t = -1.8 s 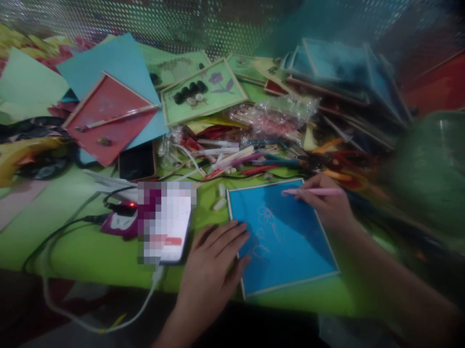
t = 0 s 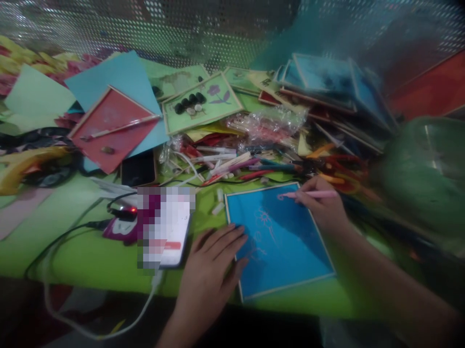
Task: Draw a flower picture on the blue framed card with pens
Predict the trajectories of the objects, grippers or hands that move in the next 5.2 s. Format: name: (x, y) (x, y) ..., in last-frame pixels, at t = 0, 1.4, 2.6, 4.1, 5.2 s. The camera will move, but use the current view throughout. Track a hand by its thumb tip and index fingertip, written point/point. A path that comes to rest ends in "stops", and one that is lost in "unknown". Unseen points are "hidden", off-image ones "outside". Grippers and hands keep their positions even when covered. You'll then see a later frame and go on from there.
light pink pen: (311, 194) (210, 228) (245, 258) (244, 265) (244, 265)
red pen: (254, 176) (254, 176) (318, 198) (309, 198) (311, 198)
left hand: (243, 254)/(251, 240) (210, 222)/(226, 223) (242, 255)/(256, 258) (236, 258)/(251, 259) (236, 258)/(252, 259)
right hand: (295, 193)/(301, 196) (261, 177)/(254, 177) (302, 201)/(308, 187) (296, 192)/(301, 198) (297, 192)/(302, 198)

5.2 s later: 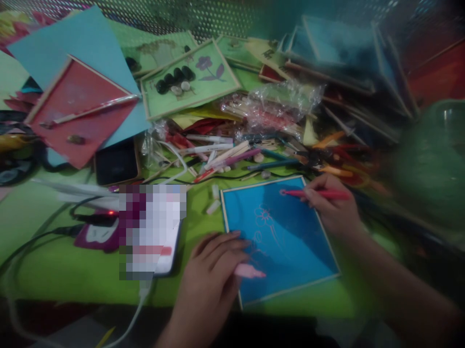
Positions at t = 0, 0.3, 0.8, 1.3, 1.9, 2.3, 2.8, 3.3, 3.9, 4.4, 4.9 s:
light pink pen: (243, 271) (243, 270) (233, 264) (233, 258) (233, 259) (235, 261) (238, 262) (193, 250) (235, 264) (250, 268) (241, 279)
red pen: (318, 194) (324, 192) (326, 195) (316, 196) (283, 188) (238, 177) (240, 183) stops
purple pen: (237, 160) (237, 160) (237, 160) (237, 160) (237, 160) (237, 160) (237, 160) (242, 182) (269, 256) (282, 260) (302, 222)
left hand: (235, 263)/(252, 264) (233, 263)/(252, 265) (233, 262)/(249, 259) (236, 257)/(246, 254) (237, 258)/(246, 255) (240, 260)/(247, 258) (242, 263)/(253, 261) (212, 250)/(211, 223) (246, 262)/(250, 255) (261, 263)/(252, 276) (246, 270)/(246, 284)
right hand: (302, 188)/(307, 194) (308, 185)/(312, 191) (310, 195)/(313, 192) (310, 195)/(309, 191) (285, 193)/(279, 186) (243, 179)/(236, 177) (267, 157)/(259, 154) (250, 184)/(246, 181) (259, 258)/(264, 240) (274, 256)/(271, 251) unknown

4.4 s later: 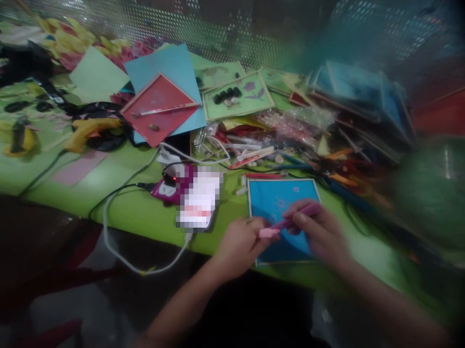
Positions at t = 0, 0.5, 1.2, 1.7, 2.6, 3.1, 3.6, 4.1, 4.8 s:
light pink pen: (267, 234) (259, 240) (258, 243) (258, 244) (259, 244) (258, 243) (258, 243) (258, 243) (251, 240)
purple pen: (296, 217) (311, 203) (324, 190) (325, 189) (325, 189) (324, 190) (324, 189) (324, 189) (330, 188)
left hand: (277, 230)/(267, 242) (264, 233)/(263, 245) (258, 235)/(265, 244) (258, 234)/(263, 244) (262, 234)/(263, 244) (263, 233)/(262, 244) (261, 234)/(263, 244) (261, 234)/(263, 244) (253, 232)/(260, 240)

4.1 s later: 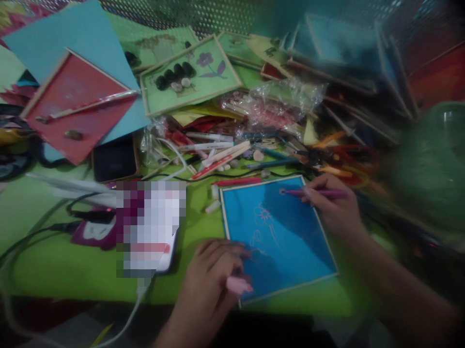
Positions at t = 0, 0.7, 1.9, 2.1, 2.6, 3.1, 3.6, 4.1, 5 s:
light pink pen: (236, 285) (227, 280) (210, 250) (234, 241) (259, 233) (263, 236) (272, 238) (295, 217) (299, 204)
purple pen: (316, 193) (321, 191) (382, 196) (380, 212) (356, 237) (352, 247) (341, 238) (373, 227) (368, 212)
left hand: (239, 270)/(244, 284) (230, 267)/(239, 279) (224, 248)/(224, 244) (252, 242)/(240, 226) (288, 237)/(277, 224) (289, 239)/(281, 222) (300, 243)/(288, 222) (326, 228)/(307, 218) (329, 216)/(317, 210)
right hand: (303, 190)/(307, 194) (309, 185)/(312, 191) (376, 191)/(368, 190) (385, 206)/(367, 206) (361, 234)/(348, 232) (352, 246)/(339, 244) (341, 233)/(334, 233) (383, 222)/(359, 219) (365, 211)/(353, 205)

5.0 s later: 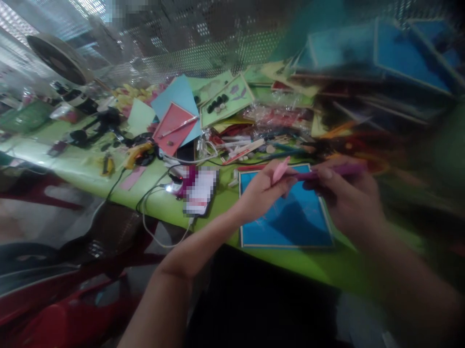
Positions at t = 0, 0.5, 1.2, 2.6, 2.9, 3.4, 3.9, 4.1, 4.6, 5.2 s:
light pink pen: (280, 172) (282, 177) (277, 175) (216, 144) (216, 144) (219, 147) (218, 146) (251, 157) (243, 178) (247, 233)
red pen: (251, 167) (251, 167) (251, 167) (251, 167) (251, 167) (251, 167) (259, 163) (278, 169) (282, 177) (257, 177)
purple pen: (327, 173) (325, 175) (322, 176) (314, 174) (302, 181) hidden hidden hidden hidden hidden
left hand: (299, 178)/(297, 178) (297, 181)/(298, 180) (294, 180)/(297, 178) (231, 141)/(231, 139) (229, 140)/(218, 132) (230, 139)/(233, 145) (232, 142)/(235, 147) (258, 157)/(256, 164) (251, 179)/(257, 176) (249, 225)/(252, 223)
right hand: (318, 170)/(321, 171) (315, 171)/(318, 177) (317, 170)/(319, 172) (302, 174)/(303, 174) (290, 182)/(286, 179) (265, 170)/(263, 167) (268, 166)/(266, 164) (283, 170)/(278, 167) (274, 176)/(277, 175) (254, 178)/(256, 179)

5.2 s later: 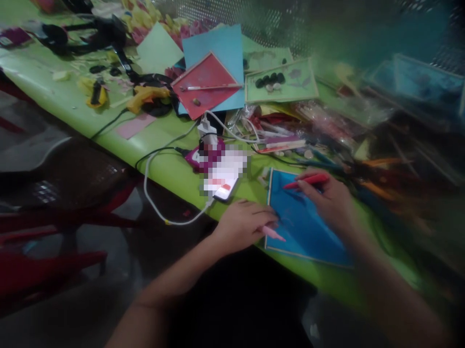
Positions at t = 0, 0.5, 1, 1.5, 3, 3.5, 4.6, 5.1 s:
light pink pen: (269, 232) (266, 227) (270, 197) (257, 193) (281, 159) (283, 162) (288, 164) (307, 186)
red pen: (307, 181) (324, 179) (324, 177) (321, 176) (329, 172) (328, 177) (317, 181) (293, 143)
left hand: (274, 225)/(275, 224) (273, 222)/(279, 218) (279, 204)/(279, 190) (271, 195)/(271, 190) (279, 163)/(281, 160) (296, 164)/(298, 166) (301, 164)/(294, 162) (319, 193)/(310, 179)
right hand: (298, 181)/(297, 181) (315, 176)/(315, 177) (335, 175)/(331, 176) (322, 180)/(324, 175) (328, 176)/(324, 170) (330, 181)/(323, 176) (321, 183)/(312, 177) (288, 149)/(282, 143)

